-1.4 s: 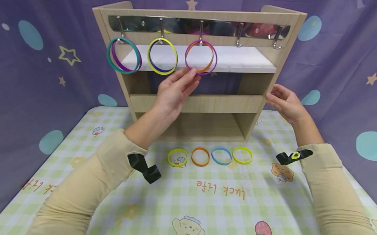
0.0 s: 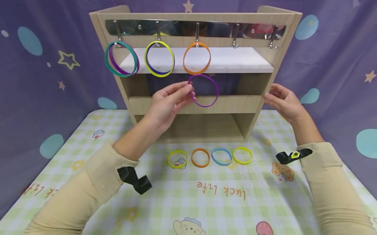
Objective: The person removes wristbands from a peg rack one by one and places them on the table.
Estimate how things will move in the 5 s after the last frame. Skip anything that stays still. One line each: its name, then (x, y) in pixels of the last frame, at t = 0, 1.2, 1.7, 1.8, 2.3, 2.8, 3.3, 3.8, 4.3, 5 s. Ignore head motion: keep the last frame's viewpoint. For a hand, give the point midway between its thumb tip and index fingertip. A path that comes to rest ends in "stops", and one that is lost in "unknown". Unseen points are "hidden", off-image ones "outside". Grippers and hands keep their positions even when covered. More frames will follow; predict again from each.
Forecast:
purple wristband: (203, 91) (185, 143) (168, 148) (165, 149) (153, 159) (150, 162) stops
left hand: (186, 86) (178, 133) (162, 139) (159, 140) (148, 150) (148, 148) (159, 132) (176, 115) (185, 91) (187, 74)

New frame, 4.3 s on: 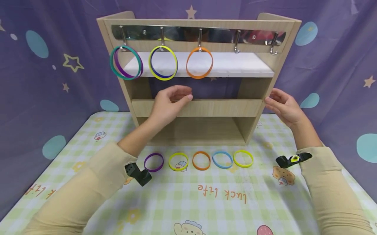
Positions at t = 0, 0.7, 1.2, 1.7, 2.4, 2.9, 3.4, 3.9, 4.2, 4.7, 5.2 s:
orange wristband: (200, 63) (201, 64) (201, 63) (209, 61) (216, 87) (222, 110) (226, 131) (234, 148) (240, 160) (249, 180) (252, 182)
left hand: (188, 94) (189, 77) (192, 76) (194, 70) (200, 82) (209, 105) (213, 125) (221, 144) (228, 155) (238, 173) (242, 176)

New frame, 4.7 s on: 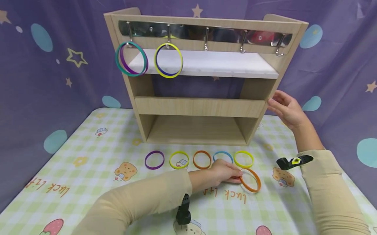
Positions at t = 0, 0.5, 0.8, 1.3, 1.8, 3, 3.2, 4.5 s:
yellow wristband: (168, 60) (168, 60) (168, 60) (168, 60) (168, 60) (169, 61) (169, 60) (192, 83)
left hand: (239, 173) (243, 177) (235, 171) (216, 145) (192, 118) (159, 75) (159, 73) (176, 83)

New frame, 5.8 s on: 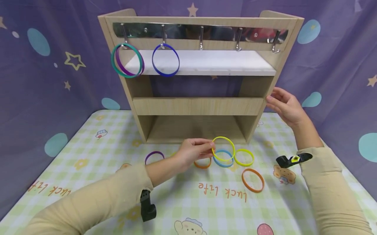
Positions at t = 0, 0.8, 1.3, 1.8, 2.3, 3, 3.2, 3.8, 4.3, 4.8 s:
yellow wristband: (223, 149) (227, 173) (228, 179) (230, 182) stops
left hand: (210, 144) (215, 169) (216, 174) (217, 176) (212, 167) (192, 125) (183, 108) (159, 76) (157, 73) (154, 64)

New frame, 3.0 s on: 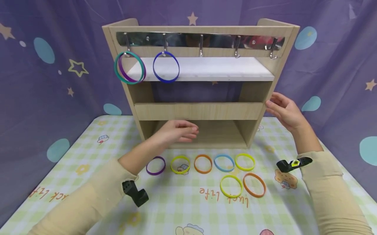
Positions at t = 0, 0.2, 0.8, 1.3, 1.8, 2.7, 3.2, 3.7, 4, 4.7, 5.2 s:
dark blue wristband: (166, 67) (166, 67) (167, 67) (166, 67) (165, 60) (190, 99) (203, 131) (208, 163) (207, 176) (206, 188) (206, 188)
left hand: (192, 129) (184, 113) (160, 82) (158, 79) (155, 70) (175, 99) (189, 126) (197, 156) (196, 169) (196, 181) (180, 147)

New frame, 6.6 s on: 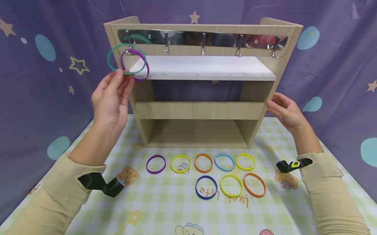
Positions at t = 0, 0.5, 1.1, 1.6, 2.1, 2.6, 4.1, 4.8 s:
teal wristband: (126, 59) (139, 72) (165, 112) (178, 141) (181, 175) (180, 188) stops
left hand: (117, 70) (122, 72) (151, 107) (167, 137) (171, 167) (172, 178) (139, 92) (124, 74)

